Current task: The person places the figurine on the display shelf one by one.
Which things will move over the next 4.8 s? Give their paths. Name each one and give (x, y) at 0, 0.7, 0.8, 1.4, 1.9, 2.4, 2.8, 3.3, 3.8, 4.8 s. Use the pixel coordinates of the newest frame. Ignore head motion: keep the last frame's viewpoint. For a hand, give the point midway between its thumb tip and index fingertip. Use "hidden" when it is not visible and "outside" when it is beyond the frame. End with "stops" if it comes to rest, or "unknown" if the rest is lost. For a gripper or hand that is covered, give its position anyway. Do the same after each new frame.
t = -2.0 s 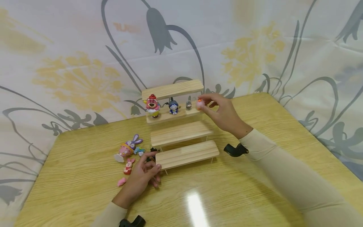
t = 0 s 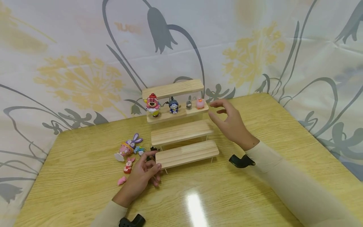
purple rabbit figurine: (128, 148) (128, 148) (128, 148) (128, 148) (128, 148) (128, 148) (130, 144) (129, 145) (127, 145) (115, 127)
left hand: (162, 157) (162, 157) (162, 157) (161, 156) (147, 146) (130, 136) (129, 140) (131, 142) (129, 141) (117, 129)
right hand: (211, 109) (217, 132) (217, 138) (216, 148) stops

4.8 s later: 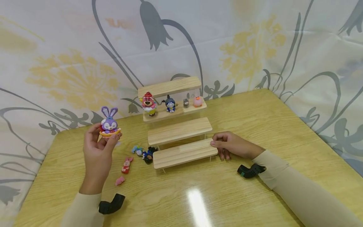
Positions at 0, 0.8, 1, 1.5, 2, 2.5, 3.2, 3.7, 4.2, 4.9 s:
purple rabbit figurine: (109, 127) (150, 125) (163, 124) (188, 116) (193, 113) (199, 116) stops
left hand: (112, 129) (156, 125) (168, 124) (193, 117) (198, 114) (204, 116) (205, 117) (182, 129) (143, 129) (134, 134)

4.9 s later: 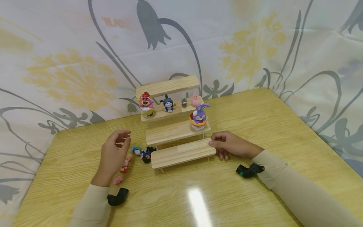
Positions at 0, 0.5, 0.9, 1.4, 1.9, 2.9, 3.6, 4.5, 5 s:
tiny light blue figurine: (133, 149) (133, 149) (133, 149) (133, 149) (132, 150) (130, 148) (129, 138) (139, 136) (153, 133)
left hand: (133, 134) (134, 141) (137, 144) (138, 147) (137, 148) (134, 147) (133, 138) (144, 136) (157, 134)

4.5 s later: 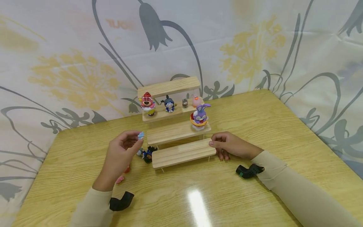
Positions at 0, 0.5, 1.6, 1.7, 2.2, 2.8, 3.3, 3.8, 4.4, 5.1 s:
tiny light blue figurine: (141, 136) (154, 133) (182, 125) stops
left hand: (145, 136) (158, 133) (186, 126) (186, 126) (187, 126) (185, 126) (178, 129) (160, 133) (136, 137) (140, 147)

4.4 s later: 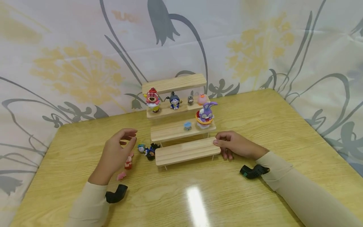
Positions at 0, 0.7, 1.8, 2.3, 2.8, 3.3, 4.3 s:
blue figurine with teal hat: (142, 149) (142, 149) (142, 148) (141, 145) (139, 137) (139, 134) (168, 127)
left hand: (140, 134) (143, 144) (144, 147) (142, 143) (142, 135) (144, 133) (173, 125)

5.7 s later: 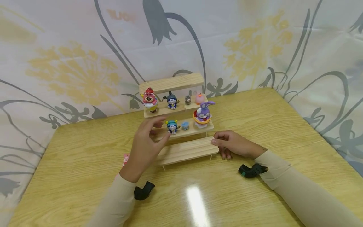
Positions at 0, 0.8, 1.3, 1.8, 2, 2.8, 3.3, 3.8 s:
pink piglet figurine in red: (126, 160) (126, 160) (126, 160) (125, 161) (126, 160) (127, 159) (127, 157) (128, 149)
left hand: (171, 126) (133, 135) (131, 150) (132, 156) (133, 157) (134, 157) (133, 155) (134, 147)

